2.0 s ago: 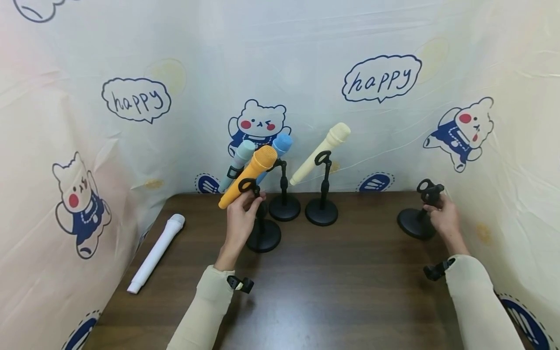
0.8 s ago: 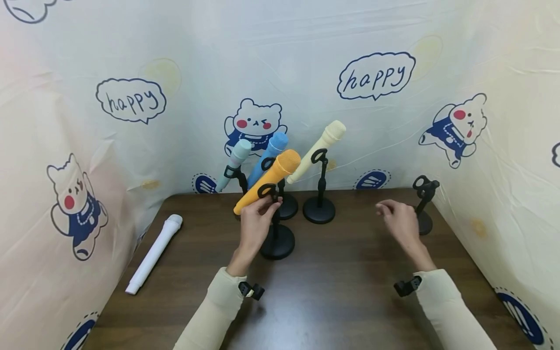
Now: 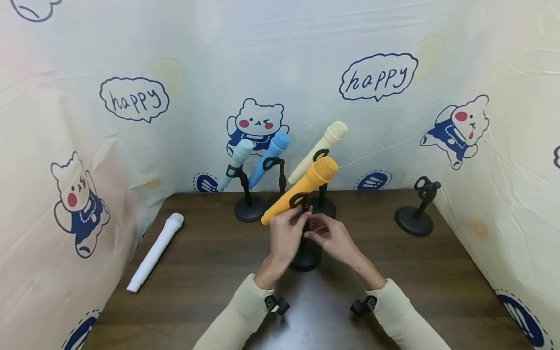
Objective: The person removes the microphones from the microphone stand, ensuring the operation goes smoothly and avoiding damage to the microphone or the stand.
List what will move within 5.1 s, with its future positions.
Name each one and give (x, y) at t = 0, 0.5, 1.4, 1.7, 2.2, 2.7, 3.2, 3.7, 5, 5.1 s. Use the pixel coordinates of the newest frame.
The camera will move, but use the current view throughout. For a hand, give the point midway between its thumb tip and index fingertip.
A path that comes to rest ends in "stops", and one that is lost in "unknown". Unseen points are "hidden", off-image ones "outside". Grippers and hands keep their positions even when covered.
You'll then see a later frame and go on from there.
orange toy microphone: (301, 190) (305, 193) (307, 192) (307, 192) (308, 192) (308, 192) (306, 191) (303, 191) (292, 199) (292, 199)
left hand: (302, 209) (307, 214) (282, 211) (286, 201) (303, 196) (302, 197) (300, 198) (297, 199) (291, 203) (291, 204)

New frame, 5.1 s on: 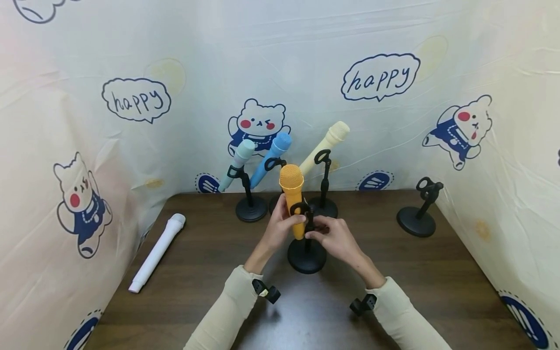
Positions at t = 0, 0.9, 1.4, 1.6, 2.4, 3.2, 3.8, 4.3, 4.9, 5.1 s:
orange toy microphone: (294, 199) (296, 200) (295, 200) (294, 200) (295, 200) (295, 199) (294, 196) (292, 191) (290, 183) (290, 179)
left hand: (293, 204) (290, 192) (290, 187) (290, 187) (291, 186) (289, 185) (289, 180) (287, 175) (284, 165) (283, 161)

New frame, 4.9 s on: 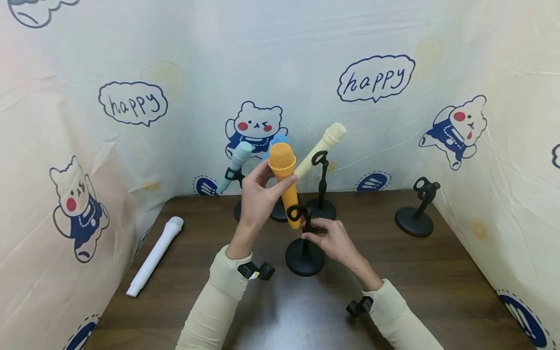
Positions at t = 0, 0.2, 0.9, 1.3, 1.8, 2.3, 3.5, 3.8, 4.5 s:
orange toy microphone: (287, 185) (287, 180) (282, 173) (274, 168) (253, 158) (231, 171) (199, 193) (195, 202) (185, 218)
left hand: (280, 167) (280, 163) (272, 153) (263, 147) (239, 137) (219, 147) (195, 168) (195, 179) (187, 194)

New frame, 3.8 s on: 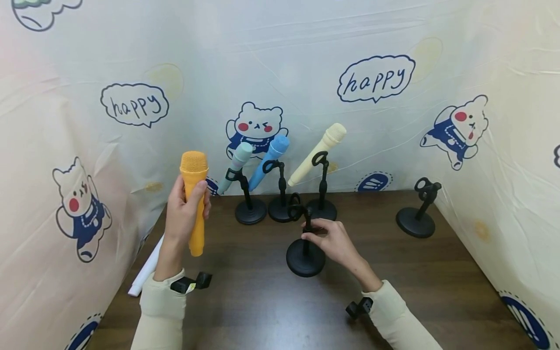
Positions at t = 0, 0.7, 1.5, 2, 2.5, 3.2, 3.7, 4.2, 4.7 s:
orange toy microphone: (195, 202) (185, 218) (180, 232) (180, 239) (176, 247) (173, 256) stops
left hand: (195, 180) (187, 195) (183, 207) (179, 222) (176, 236) (175, 245) stops

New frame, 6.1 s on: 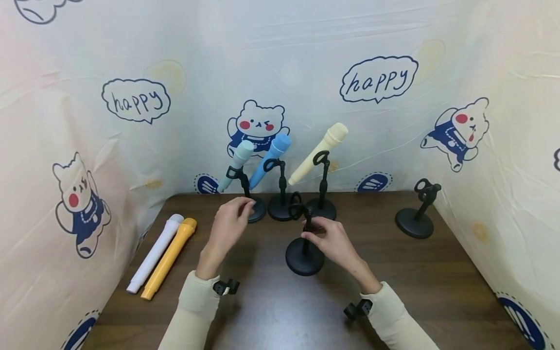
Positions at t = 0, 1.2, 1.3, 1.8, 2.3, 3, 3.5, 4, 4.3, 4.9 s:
left hand: (245, 204) (291, 203) stops

